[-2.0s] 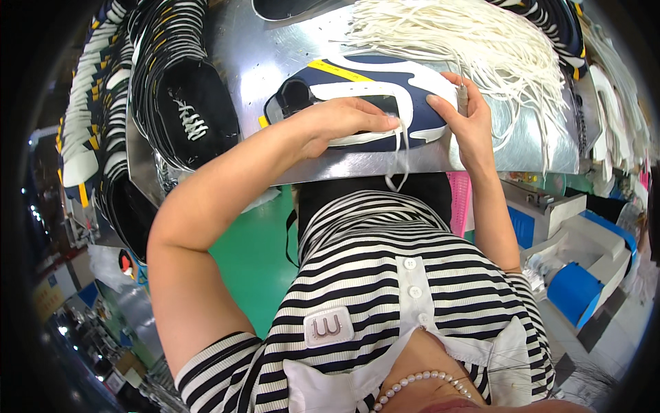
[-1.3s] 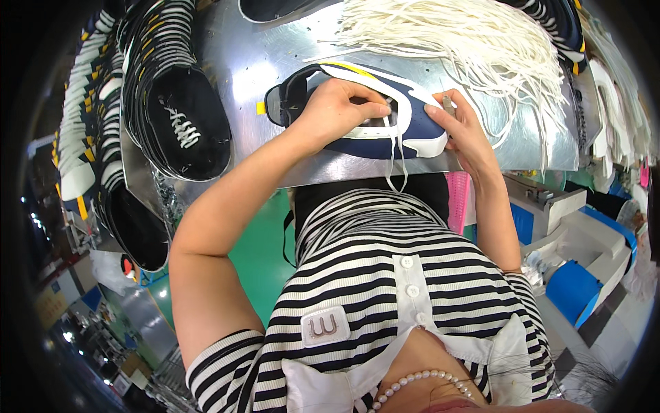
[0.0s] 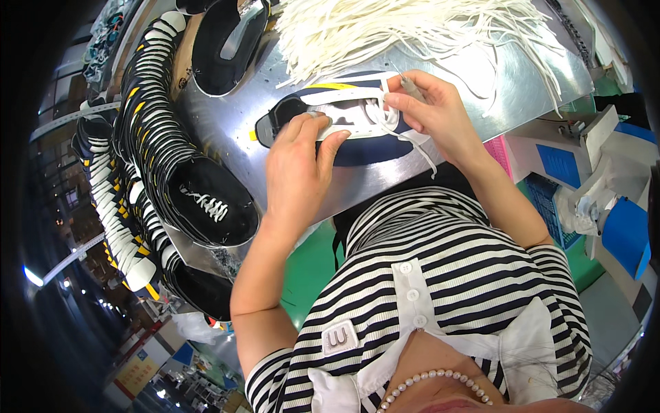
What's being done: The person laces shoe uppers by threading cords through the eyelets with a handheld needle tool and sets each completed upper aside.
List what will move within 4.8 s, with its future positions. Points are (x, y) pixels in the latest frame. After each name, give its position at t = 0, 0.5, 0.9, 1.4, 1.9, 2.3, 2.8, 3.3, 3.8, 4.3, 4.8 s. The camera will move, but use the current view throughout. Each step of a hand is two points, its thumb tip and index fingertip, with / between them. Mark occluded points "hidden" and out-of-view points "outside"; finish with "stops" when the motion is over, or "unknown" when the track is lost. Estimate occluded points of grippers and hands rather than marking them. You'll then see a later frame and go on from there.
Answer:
navy and white shoe upper: (345, 119) (341, 126) (347, 124) (351, 121) (345, 132) (348, 138) (354, 141) (351, 137) (344, 132) (342, 141) (357, 141)
white shoelace: (382, 118) (371, 125) (379, 123) (372, 133) (380, 134) (287, 146) (376, 137) (375, 133) (363, 131) (371, 139) (373, 142)
needle tool with gray handle: (411, 88) (381, 103) (393, 105) (384, 95) (376, 87) (372, 76) (395, 128) (392, 154) (371, 147) hidden hidden
left hand: (344, 130)/(334, 119) (358, 112)/(352, 114) (356, 113)/(346, 110) (358, 116)/(365, 125) (365, 126)/(353, 107) (138, 265)/(134, 237) (365, 163)/(356, 161) (365, 156)/(343, 148) (364, 152)/(352, 147) (372, 166)/(363, 160) (374, 178)/(374, 174)
right hand: (387, 100)/(383, 91) (370, 116)/(375, 88) (389, 110)/(394, 101) (373, 110)/(377, 105) (373, 96)/(370, 82) (376, 84)/(379, 74) (395, 134)/(390, 114) (395, 157)/(395, 145) (372, 146)/(375, 139) (390, 144)/(393, 142) (380, 155)/(367, 142)

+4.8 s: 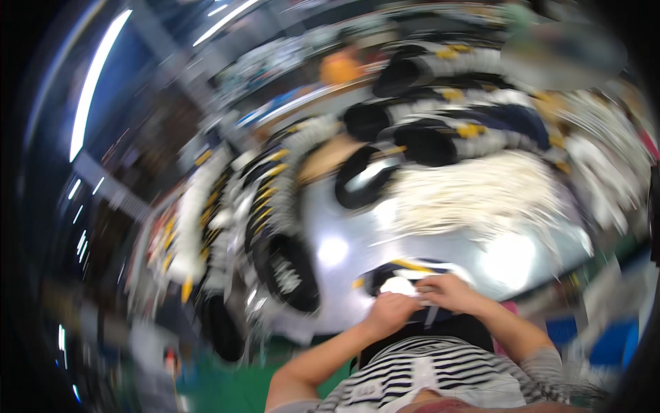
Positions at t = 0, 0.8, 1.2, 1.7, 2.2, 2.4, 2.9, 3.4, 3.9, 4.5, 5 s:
navy and white shoe upper: (415, 284) (411, 283) (406, 288) (404, 286) (404, 278) (412, 275) (422, 270) (417, 270) (414, 268) (416, 269) (417, 281)
white shoelace: (425, 286) (427, 289) (424, 294) (422, 292) (418, 278) (425, 275) (440, 276) (433, 270) (430, 268) (435, 272) (431, 284)
needle tool with gray handle: hidden (438, 262) (429, 272) (428, 280) (452, 272) (452, 272) (456, 300) (454, 276) (446, 266) (446, 291) (435, 295)
left hand: (417, 311)/(419, 306) (412, 281)/(402, 264) (415, 286)/(403, 271) (408, 286)/(399, 270) (399, 276)/(388, 260) (402, 270)/(395, 255) (432, 289)/(425, 279) (421, 282)/(421, 273) (429, 283)/(420, 274) (428, 287)/(418, 279) (425, 300)/(420, 293)
right hand: (424, 298)/(419, 288) (422, 269)/(420, 267) (426, 277)/(426, 270) (427, 283)/(431, 279) (443, 277)/(446, 267) (441, 276)/(447, 268) (442, 299)/(445, 304) (437, 283)/(435, 279) (434, 266)/(439, 260) (446, 291)/(450, 291) (432, 294)/(439, 293)

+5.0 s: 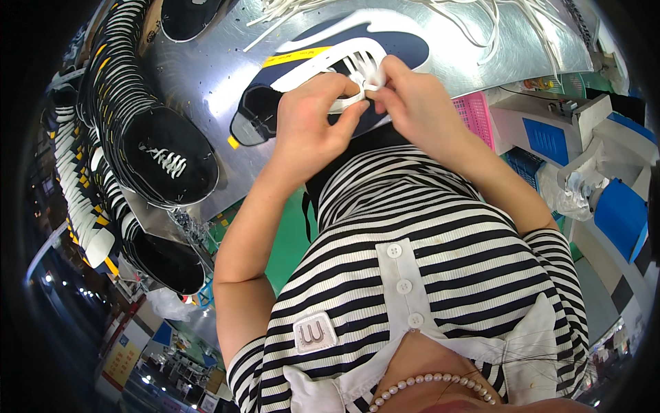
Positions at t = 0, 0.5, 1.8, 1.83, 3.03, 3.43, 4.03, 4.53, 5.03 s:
navy and white shoe upper: (335, 74) (277, 78) (227, 100) (211, 103) (265, 99) (275, 56) (217, 49) (264, 38) (194, 27)
white shoelace: (363, 74) (362, 103) (334, 89) (339, 88) (345, 90) (348, 86) (339, 81) (338, 82) (349, 64)
needle tool with gray handle: (375, 91) (341, 86) (354, 50) (353, 42) hidden (372, 39) (389, 65) (367, 143) (393, 87)
left hand: (359, 102)/(347, 93) (347, 109)/(346, 104) (295, 72)/(288, 62) (299, 73)/(290, 63) (316, 87)/(298, 60) (322, 90)/(300, 60) (319, 84)/(299, 60) (305, 57)/(306, 49) (325, 102)/(303, 78)
right hand: (370, 90)/(382, 86) (373, 74)/(355, 54) (336, 87)/(329, 79) (330, 74)/(325, 67) (338, 70)/(342, 60) (351, 44)/(350, 31) (359, 74)/(323, 52) (344, 126)/(326, 125) (365, 91)/(369, 90)

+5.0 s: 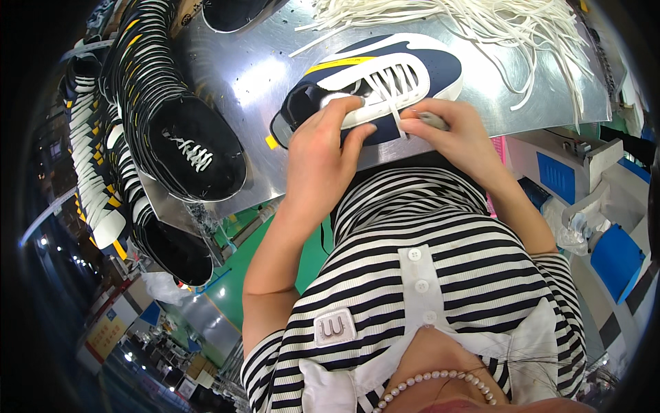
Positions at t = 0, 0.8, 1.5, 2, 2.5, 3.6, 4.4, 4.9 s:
navy and white shoe upper: (369, 91) (363, 92) (356, 98) (367, 116) (266, 174) (192, 160) stops
white shoelace: (390, 88) (385, 81) (390, 89) (388, 107) hidden (191, 165) stops
needle tool with gray handle: (431, 121) (414, 120) (435, 79) (419, 73) (494, 98) hidden (408, 68) (380, 50)
navy and white shoe upper: (239, 11) (239, 11) (239, 11) (239, 11) (239, 11) outside (320, 104) (317, 96)
white shoelace: hidden hidden hidden hidden hidden hidden (411, 121) (376, 94)
left hand: (370, 126)/(352, 99) (377, 112)/(356, 96) (378, 122)/(374, 105) (343, 173)/(326, 154) (264, 202)/(244, 161) (236, 38)/(215, 44) (312, 111)/(299, 107) (309, 59)/(351, 72)
right hand: (406, 121)/(408, 119) (407, 121)/(412, 112) (421, 83)/(419, 79) (403, 77)/(406, 60) (488, 97)/(482, 82) unknown

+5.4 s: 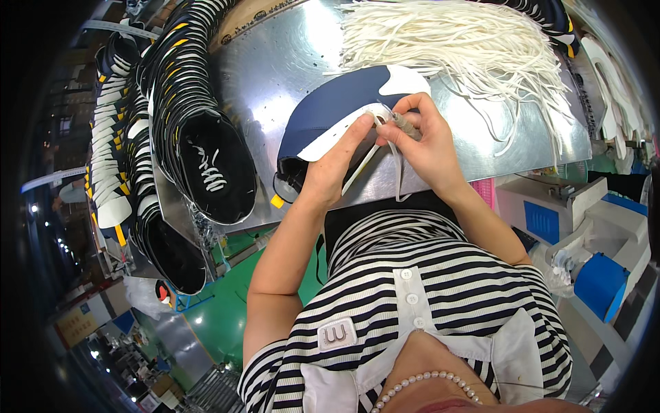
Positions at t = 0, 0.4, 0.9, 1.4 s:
needle tool with gray handle: (405, 126) (402, 138) (391, 129) (438, 98)
navy and white shoe upper: (349, 124) (352, 132) (350, 162) (348, 122)
white shoelace: (386, 145) (383, 151) (388, 189) (380, 152)
left hand: (369, 121)/(378, 116) (369, 128)/(374, 122) (383, 147)/(382, 132) (354, 109)/(355, 117)
right hand: (382, 128)/(394, 115) (401, 141)/(399, 135) (388, 135)/(393, 125) (407, 110)/(411, 85)

